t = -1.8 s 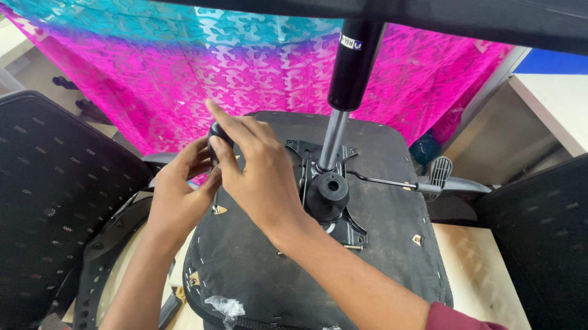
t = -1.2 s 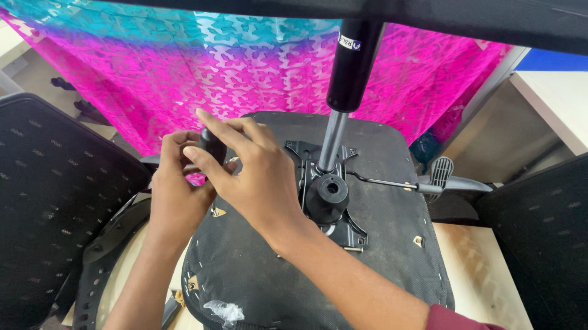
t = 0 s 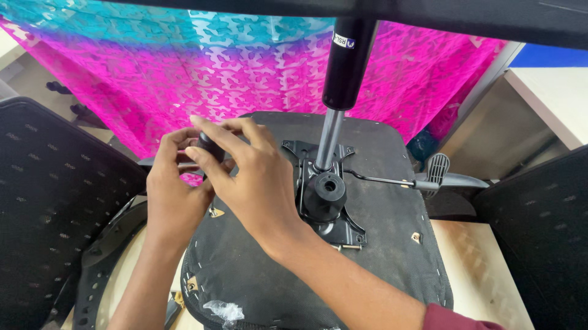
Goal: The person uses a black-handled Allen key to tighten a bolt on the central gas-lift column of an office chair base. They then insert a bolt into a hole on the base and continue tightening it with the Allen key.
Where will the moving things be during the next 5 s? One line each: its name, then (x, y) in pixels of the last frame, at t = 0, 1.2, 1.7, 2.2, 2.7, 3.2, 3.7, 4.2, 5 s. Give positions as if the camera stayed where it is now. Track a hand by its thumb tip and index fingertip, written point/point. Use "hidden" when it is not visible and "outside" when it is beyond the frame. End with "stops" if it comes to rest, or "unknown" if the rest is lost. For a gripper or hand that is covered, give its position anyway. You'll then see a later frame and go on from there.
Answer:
left hand: (224, 165)/(193, 135) (219, 166)/(192, 138) (221, 165)/(201, 139) (218, 167)/(204, 137) (212, 168)/(200, 138) (214, 169)/(201, 140) (211, 170)/(191, 140) (217, 169)/(207, 139) (217, 172)/(205, 139)
right hand: (195, 154)/(198, 118) (196, 161)/(194, 129) (192, 153)/(185, 116) (203, 143)/(195, 103) (202, 142)/(189, 103) (194, 143)/(192, 103) (195, 159)/(194, 124) (194, 149)/(184, 111) (195, 144)/(186, 100)

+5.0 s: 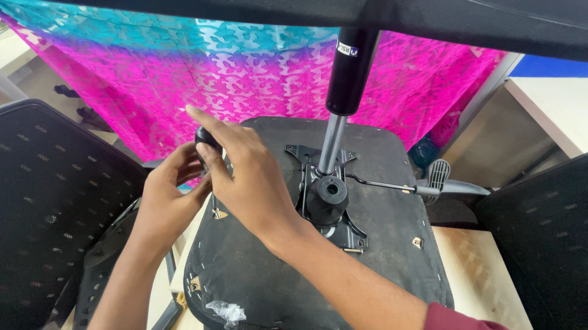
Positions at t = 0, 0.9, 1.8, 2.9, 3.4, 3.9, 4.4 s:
black-handled Allen key driver: (207, 159) (202, 158) (206, 159) (207, 159) (230, 143) (270, 141) (260, 119)
silver bolt: (216, 213) (215, 211) (215, 212) (215, 209) (213, 211) (207, 202) (293, 253)
left hand: (218, 174)/(206, 141) (211, 174)/(201, 146) (210, 176)/(189, 148) (225, 202)/(209, 171) (223, 214)/(217, 211) (221, 202)/(204, 210) (302, 263)/(293, 250)
right hand: (195, 146)/(187, 103) (196, 145)/(186, 105) (194, 164)/(192, 129) (203, 144)/(192, 106) (226, 123)/(224, 84) (270, 120)/(274, 91) (260, 107)/(272, 88)

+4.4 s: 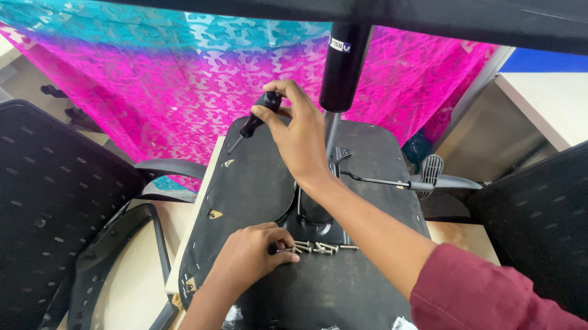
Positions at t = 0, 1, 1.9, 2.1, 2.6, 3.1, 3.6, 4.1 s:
black-handled Allen key driver: (254, 119) (248, 130) (233, 134) (231, 131) stops
left hand: (298, 259)/(288, 247) (269, 211)/(261, 211) (229, 174)/(218, 164) (235, 148)/(217, 119) (237, 134)/(226, 100) (237, 137)/(234, 109) (233, 139)/(224, 111) (235, 138)/(226, 111)
right hand: (254, 107)/(266, 89) (246, 120)/(259, 105) (228, 115)/(225, 93) (229, 113)/(222, 91) (224, 113)/(221, 86) (221, 114)/(220, 87) (217, 110)/(211, 81) (220, 125)/(224, 101)

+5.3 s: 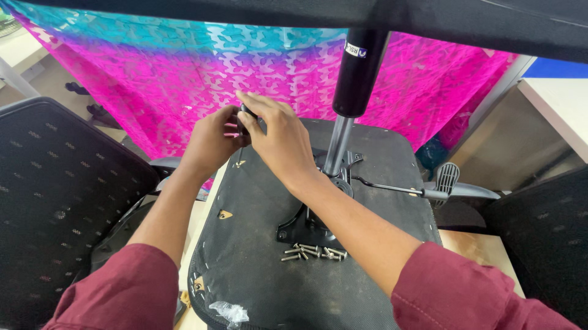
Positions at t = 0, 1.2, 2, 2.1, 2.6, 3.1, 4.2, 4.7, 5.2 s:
left hand: (249, 137)/(244, 114) (258, 140)/(252, 116) (254, 138)/(248, 108) (248, 139)/(248, 118) (249, 136)/(238, 109) (256, 133)/(241, 101) (257, 139)/(241, 108) (257, 137)/(253, 105) (253, 135)/(243, 109)
right hand: (237, 111)/(237, 85) (241, 113)/(239, 83) (236, 111)/(231, 81) (235, 112)/(233, 83) (240, 125)/(238, 106) (244, 120)/(238, 91) (244, 126)/(244, 102) (242, 108)/(235, 72) (238, 109)/(240, 78)

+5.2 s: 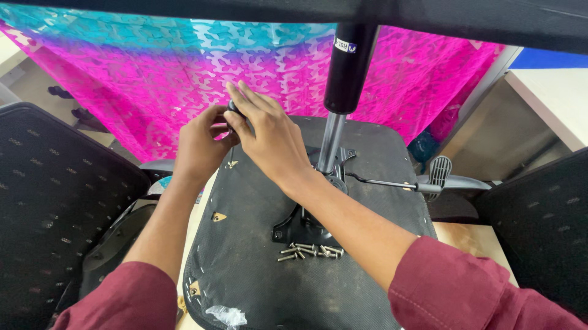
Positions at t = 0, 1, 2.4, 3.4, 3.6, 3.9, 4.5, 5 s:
left hand: (241, 135)/(230, 108) (245, 129)/(225, 107) (242, 136)/(231, 108) (243, 136)/(229, 108) (239, 137)/(230, 114) (241, 137)/(233, 109) (237, 139)/(226, 112) (235, 139)/(220, 115)
right hand: (224, 109)/(225, 76) (231, 121)/(227, 93) (230, 114)/(230, 80) (235, 119)/(230, 95) (232, 107)/(225, 72) (230, 112)/(222, 77) (224, 111)/(218, 77) (231, 126)/(228, 98)

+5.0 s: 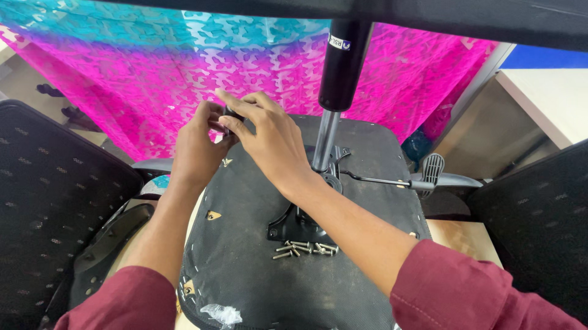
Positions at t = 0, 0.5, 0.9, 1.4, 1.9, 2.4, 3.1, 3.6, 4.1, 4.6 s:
left hand: (233, 139)/(218, 115) (238, 138)/(221, 112) (239, 139)/(222, 114) (242, 136)/(231, 107) (243, 131)/(234, 106) (240, 135)/(225, 111) (243, 131)/(230, 104) (241, 132)/(227, 108) (242, 129)/(222, 107) (242, 123)/(222, 95)
right hand: (230, 126)/(227, 98) (230, 126)/(224, 96) (229, 124)/(226, 98) (232, 111)/(225, 75) (232, 105)/(225, 70) (226, 114)/(224, 82) (231, 102)/(223, 73) (227, 112)/(222, 84) (233, 122)/(229, 99) (232, 116)/(225, 89)

